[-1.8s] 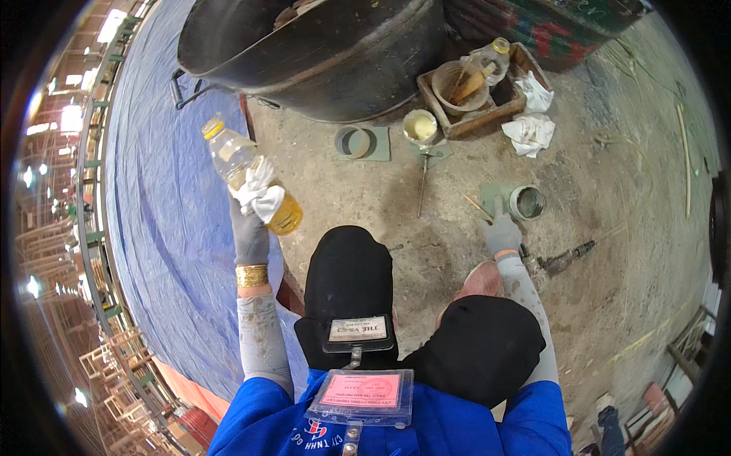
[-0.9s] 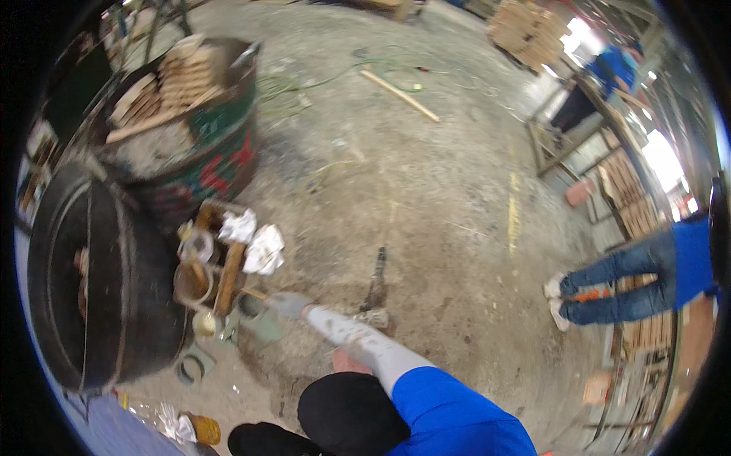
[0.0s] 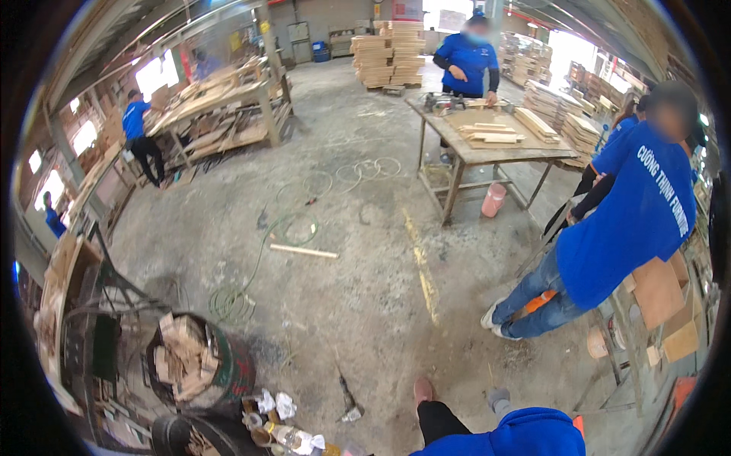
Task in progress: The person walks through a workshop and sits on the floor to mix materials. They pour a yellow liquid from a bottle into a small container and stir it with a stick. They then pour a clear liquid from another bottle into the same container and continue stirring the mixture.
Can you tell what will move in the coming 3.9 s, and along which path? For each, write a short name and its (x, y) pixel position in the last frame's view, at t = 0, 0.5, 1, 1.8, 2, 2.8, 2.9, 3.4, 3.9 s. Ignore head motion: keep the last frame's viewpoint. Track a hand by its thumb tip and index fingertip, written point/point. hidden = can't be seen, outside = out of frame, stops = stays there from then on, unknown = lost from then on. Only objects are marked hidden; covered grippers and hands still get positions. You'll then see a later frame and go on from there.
yellow liquid bottle wrapped with white rag: (299, 440) (314, 322) (332, 199) (361, 222) (369, 285) outside outside outside outside
thin wooden stirring stick: (412, 302) (472, 155) (460, 122) (407, 128) (392, 130) (298, 359) (301, 369) (322, 394) hidden
round cup with red-green inner rim on green sheet: hidden (433, 111) (433, 111) (409, 118) (374, 156) (305, 384) (301, 393) (312, 414) (308, 413)
left hand: (315, 425)/(295, 419) (320, 300)/(304, 300) (339, 199)/(328, 202) (362, 227)/(357, 232) (369, 280)/(364, 286) outside outside outside outside
right hand: (483, 384)/(489, 387) (462, 160)/(457, 166) (454, 118)/(453, 122) (419, 118)/(417, 114) (389, 147)/(387, 148) (313, 374)/(315, 374) (314, 382)/(315, 382) (327, 410)/(330, 408) (324, 409)/(323, 406)

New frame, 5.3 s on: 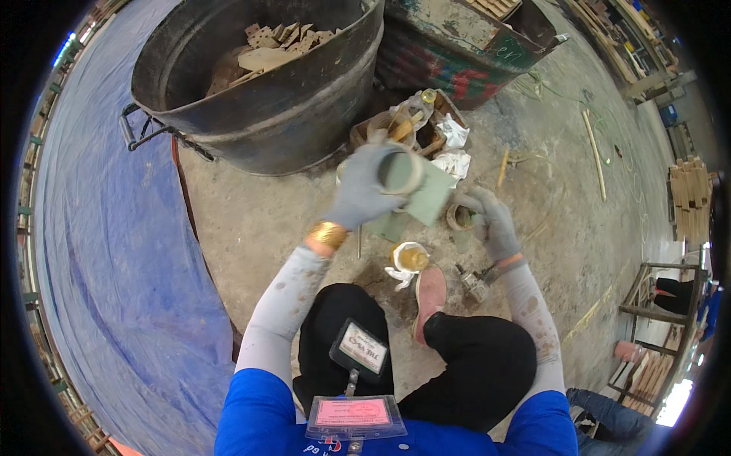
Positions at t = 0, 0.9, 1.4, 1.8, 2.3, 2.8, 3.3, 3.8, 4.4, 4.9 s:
yellow liquid bottle wrapped with white rag: (410, 260) (410, 260) (410, 260) (410, 260) (441, 243) (432, 252) (432, 241) (430, 244) (433, 243) (434, 238)
thin wooden stirring stick: (503, 169) (446, 57) (475, 83) (482, 206) (495, 200) (474, 220) (456, 230) (453, 227) (450, 222) (455, 231)
empty whitish ring cup on green sheet: (402, 174) (439, 102) stops
left hand: (405, 201)/(397, 140) (312, 236)/(292, 204) (360, 267)/(365, 233) (400, 278)/(402, 238) (437, 259)/(434, 243) (432, 247)/(429, 253) (429, 223)/(435, 233) (430, 224)/(436, 239) (432, 227)/(437, 239) (429, 220)/(436, 232)
right hand: (480, 195)/(470, 191) (457, 77)/(459, 70) (471, 100)/(474, 96) (479, 228)/(474, 228) (490, 216)/(496, 210) (472, 237)/(472, 233) (469, 249)/(465, 244) (464, 233)/(462, 233) (468, 234)/(466, 234) (470, 244)/(466, 242)

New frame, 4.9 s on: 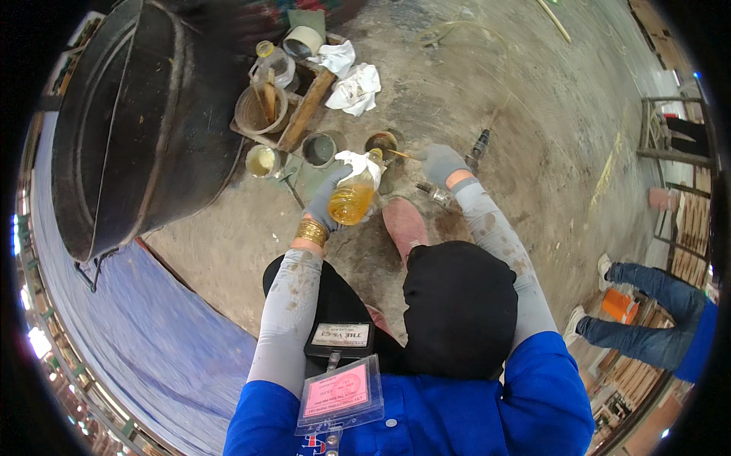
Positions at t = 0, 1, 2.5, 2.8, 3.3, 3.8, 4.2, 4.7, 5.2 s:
yellow liquid bottle wrapped with white rag: (358, 187) (382, 174) (394, 134) (394, 134) (392, 134) (396, 131) stops
thin wooden stirring stick: (400, 154) (364, 123) (414, 66) (415, 64) (413, 64) (417, 63) stops
left hand: (350, 166)/(369, 171) (364, 159)/(389, 175) (305, 176)/(313, 178) stops
right hand: (422, 160)/(419, 158) (384, 196)/(381, 156) (409, 116)/(424, 88) (408, 115)/(423, 86) (404, 115)/(420, 86) (407, 113)/(425, 84) stops

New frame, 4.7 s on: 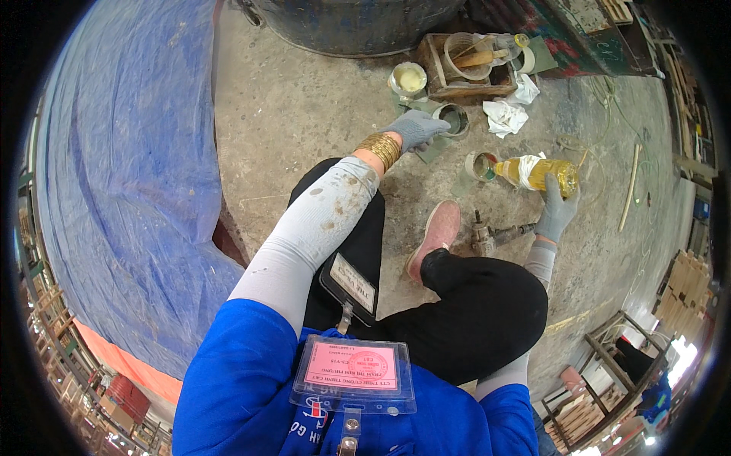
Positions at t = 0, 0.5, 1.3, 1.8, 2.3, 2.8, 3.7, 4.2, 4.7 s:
yellow liquid bottle wrapped with white rag: (535, 173) (536, 173) (537, 175) (537, 175) (537, 177) (536, 178) (548, 178) (533, 148) (531, 147)
thin wooden stirring stick: (583, 160) (584, 159) (585, 163) (586, 162) (586, 165) (582, 167) (582, 167) (570, 197) (516, 205)
left hand: (451, 126)/(436, 132) (452, 127)/(438, 132) (452, 126)/(439, 131) (451, 126)/(437, 132) (452, 128)/(437, 134) (485, 118)/(472, 79) (539, 191)/(547, 163) (537, 168)/(536, 139) (537, 166)/(534, 139)
right hand: (552, 175)/(568, 171) (552, 176)/(568, 171) (554, 178)/(571, 173) (554, 178)/(570, 173) (554, 180)/(568, 175) (547, 179)/(560, 176) (543, 172)/(561, 171) (554, 216)/(556, 206) (507, 237)/(508, 229)

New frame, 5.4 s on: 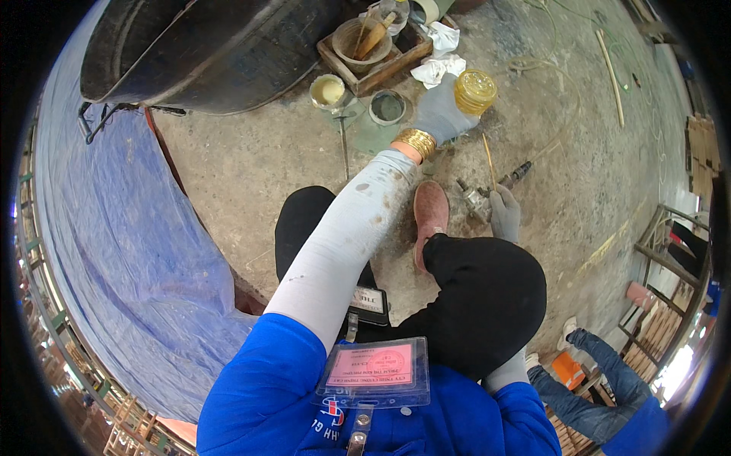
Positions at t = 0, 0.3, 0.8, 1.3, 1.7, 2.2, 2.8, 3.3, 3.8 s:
yellow liquid bottle wrapped with white rag: (469, 98) (472, 98) (466, 95) (476, 93) (483, 93) stops
left hand: (483, 115)/(457, 85) (481, 116)/(459, 87) (477, 114)/(455, 75) (488, 113)/(464, 73) stops

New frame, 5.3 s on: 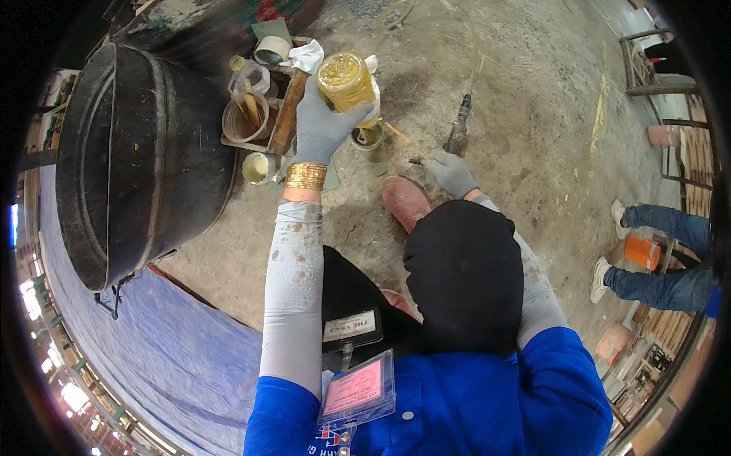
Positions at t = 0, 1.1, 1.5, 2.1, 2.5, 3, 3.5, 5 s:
yellow liquid bottle wrapped with white rag: (351, 89) (333, 91) (329, 97) (316, 129) (318, 141) (325, 145) (318, 136) (305, 41)
thin wooden stirring stick: (401, 136) (404, 138) (400, 137) (395, 134) (388, 132) (390, 135) (381, 142) (391, 139)
left hand: (367, 104)/(337, 71) (352, 98)/(318, 77) (342, 99)/(311, 85) (297, 127)/(296, 127) (297, 142)/(301, 140) (301, 147)/(309, 143) (285, 149)/(299, 140) (278, 56)/(297, 42)
right hand: (428, 169)/(425, 164) (426, 173)/(420, 168) (424, 174)/(417, 167) (418, 161)/(413, 162) (414, 157)/(410, 162) (409, 158)/(405, 167) (402, 156)/(405, 155) (414, 139)/(410, 136)

